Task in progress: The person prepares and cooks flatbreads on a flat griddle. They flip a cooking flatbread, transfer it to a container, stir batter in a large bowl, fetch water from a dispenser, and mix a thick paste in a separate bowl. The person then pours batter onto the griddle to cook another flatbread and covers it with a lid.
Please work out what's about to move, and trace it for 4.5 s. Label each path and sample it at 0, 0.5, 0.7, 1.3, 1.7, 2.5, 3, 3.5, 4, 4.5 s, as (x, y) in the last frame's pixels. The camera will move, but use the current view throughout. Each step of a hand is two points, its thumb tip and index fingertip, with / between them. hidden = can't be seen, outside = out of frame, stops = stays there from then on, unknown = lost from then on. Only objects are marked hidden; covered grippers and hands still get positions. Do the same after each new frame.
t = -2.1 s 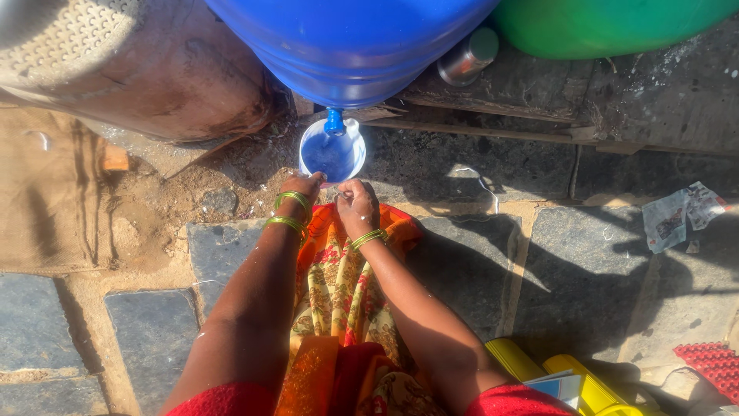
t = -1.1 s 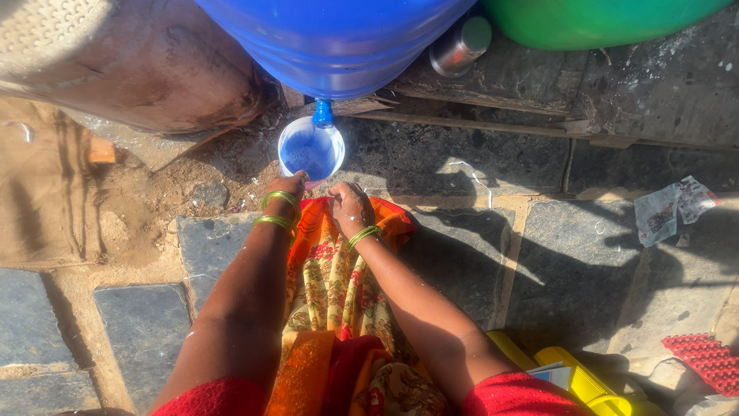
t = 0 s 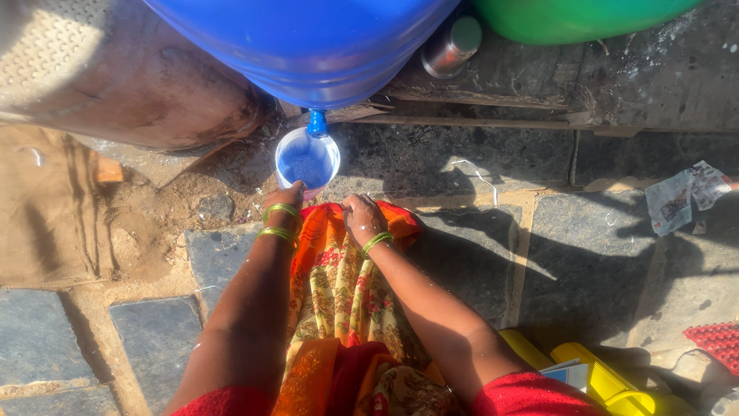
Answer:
blue and white plastic jug: (307, 161) (308, 160) (309, 158) (304, 159) (299, 156) (301, 154) (298, 155) (295, 163) (311, 195) (411, 303)
left hand: (307, 179)/(295, 194) (303, 180)/(301, 195) (307, 176)/(302, 191) (308, 176)/(298, 191) (315, 173)/(309, 189) (317, 164)/(318, 180) (318, 166)/(319, 185) (315, 172)/(308, 187) (314, 212)/(293, 218) (382, 317)/(383, 283)
right hand: (347, 208)/(343, 202) (340, 204)/(341, 199) (340, 202)/(340, 196) (326, 126)/(340, 130) (346, 105)/(332, 113) (336, 120)/(340, 127) (339, 111)/(337, 120) (343, 113)/(316, 114) (323, 146)/(346, 120) (451, 318)/(464, 307)

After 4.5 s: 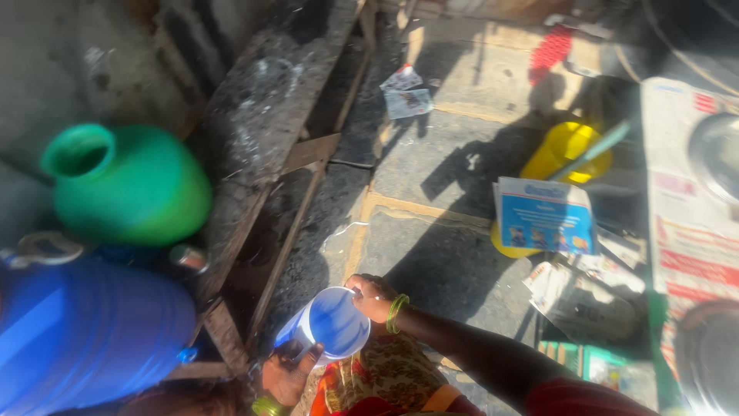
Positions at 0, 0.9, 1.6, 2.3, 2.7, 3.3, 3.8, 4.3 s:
blue and white plastic jug: (326, 326) outside outside outside outside outside outside outside
left hand: (318, 353)/(306, 344) outside outside outside outside outside outside/(718, 228) outside
right hand: (352, 298)/(348, 285) outside outside outside outside outside outside outside

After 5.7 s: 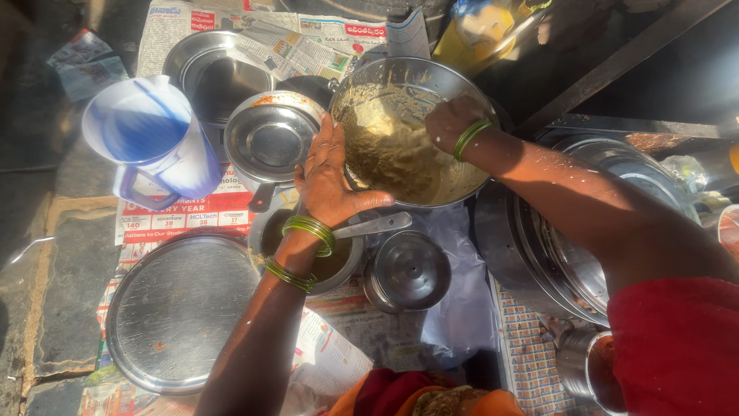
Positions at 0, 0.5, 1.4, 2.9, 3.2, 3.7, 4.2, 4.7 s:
batter-coated steel mixing spoon: hidden (417, 125) hidden (398, 167) hidden hidden hidden (436, 157)
left hand: (391, 205)/(335, 126) (393, 211)/(337, 126) (390, 211)/(333, 127) (390, 210)/(333, 122) (389, 212)/(331, 123) (388, 212)/(330, 123) (380, 207)/(322, 121) (320, 196)/(277, 153)
right hand: (439, 130)/(445, 134) (431, 127)/(433, 126) (441, 177)/(440, 182) (413, 166)/(408, 168) (444, 158)/(439, 157) (439, 156)/(437, 155) (434, 157)/(429, 152) (451, 122)/(447, 125)

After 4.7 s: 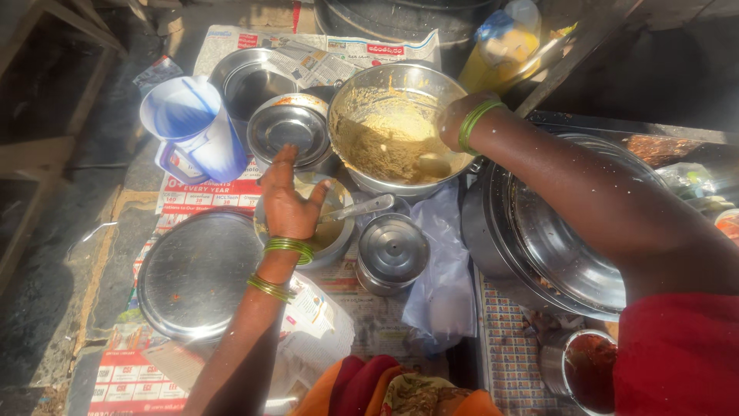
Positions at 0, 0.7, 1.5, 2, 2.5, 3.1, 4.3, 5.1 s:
blue and white plastic jug: (193, 127) (208, 127) (191, 229) (191, 222) (178, 224) (182, 214) (212, 126) (212, 126)
long-handled steel ladle: (349, 211) (349, 211) (355, 212) (357, 209) (328, 225) (332, 223) (417, 142) (401, 195)
left hand: (327, 186)/(291, 145) (196, 131)/(182, 133) (208, 190)/(185, 170) (207, 181)/(186, 165) (198, 183)/(180, 172) (182, 178)/(168, 152) (200, 175)/(167, 163) (316, 268)/(273, 208)
right hand: (452, 127)/(451, 130) (387, 239)/(391, 219) (390, 227)/(411, 205) (389, 200)/(406, 186) (326, 223)/(329, 216) (338, 237)/(338, 228) (430, 128)/(432, 125) (461, 218)/(462, 212)

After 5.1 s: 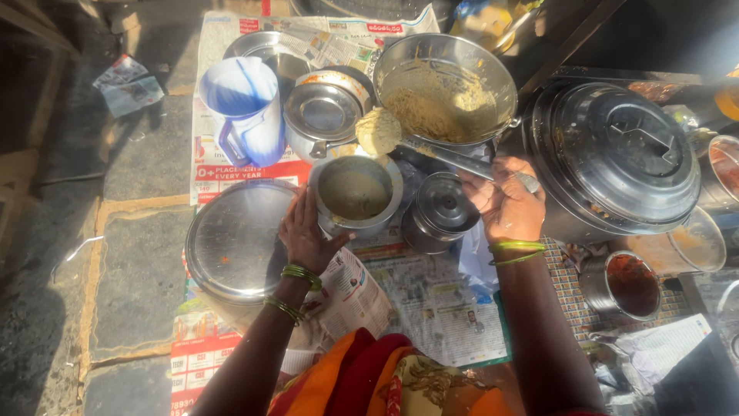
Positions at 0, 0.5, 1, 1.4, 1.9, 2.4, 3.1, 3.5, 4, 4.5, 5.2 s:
long-handled steel ladle: (442, 155) (380, 214) (438, 106) (441, 110) (439, 130) (385, 208) (383, 191) (369, 196) (371, 193) (373, 189) (372, 195)
left hand: (354, 240)/(307, 187) (356, 235)/(311, 187) (348, 236)/(303, 186) (344, 234)/(301, 186) (349, 232)/(305, 182) (358, 234)/(315, 185) (360, 234)/(311, 179) (348, 236)/(309, 180) (329, 229)/(311, 180) (352, 230)/(306, 179) (351, 235)/(308, 178)
right hand: (501, 168)/(499, 163) (403, 244)/(399, 242) (443, 91)/(443, 89) (479, 89)/(480, 86) (503, 134)/(500, 131) (403, 213)/(396, 205) (382, 189)/(378, 186) (363, 202)/(360, 195) (339, 181)/(342, 164) (369, 183)/(368, 177) (371, 191)/(370, 188)

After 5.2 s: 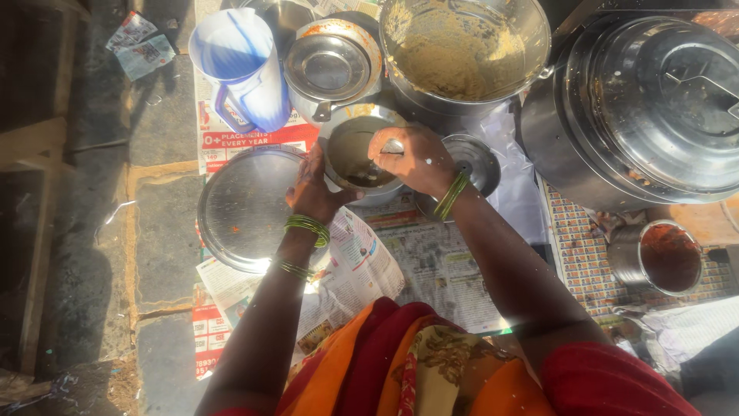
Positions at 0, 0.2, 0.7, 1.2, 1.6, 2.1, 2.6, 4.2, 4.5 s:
long-handled steel ladle: (380, 158) (392, 142) (390, 156) (371, 148) (390, 138) (389, 167) (479, 24) (382, 170) (394, 162)
left hand: (361, 199)/(315, 140) (366, 197)/(322, 131) (368, 192)/(325, 129) (367, 196)/(320, 132) (366, 195)/(315, 137) (354, 196)/(304, 140) outside (347, 192)/(317, 124) (354, 188)/(321, 122)
right hand: (379, 154)/(377, 150) (385, 135)/(382, 128) (389, 151)/(384, 145) (382, 145)/(375, 139) (391, 143)/(387, 137) (412, 184)/(407, 178) (504, 45)/(503, 35) (399, 170)/(395, 163) (400, 155)/(398, 147)

